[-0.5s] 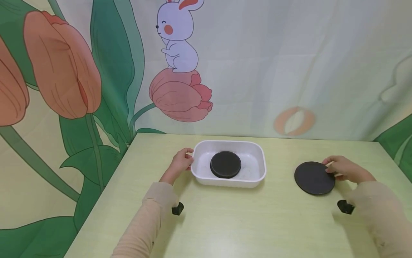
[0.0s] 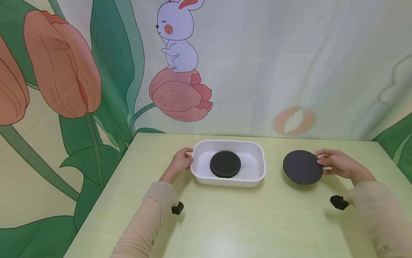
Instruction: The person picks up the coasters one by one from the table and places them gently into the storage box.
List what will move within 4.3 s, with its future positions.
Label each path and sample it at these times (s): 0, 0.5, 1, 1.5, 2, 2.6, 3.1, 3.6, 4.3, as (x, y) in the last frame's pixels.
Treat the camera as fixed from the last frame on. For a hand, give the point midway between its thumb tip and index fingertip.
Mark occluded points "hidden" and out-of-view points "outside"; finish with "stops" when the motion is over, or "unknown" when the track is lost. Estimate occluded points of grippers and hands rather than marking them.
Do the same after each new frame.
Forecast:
round black coaster: (303, 167) (286, 158) (267, 154) (247, 155) (235, 155) (227, 157) (226, 160) stops
right hand: (306, 156) (292, 150) (274, 147) (257, 148) (245, 149) (237, 151) (234, 155) (239, 158) (243, 152)

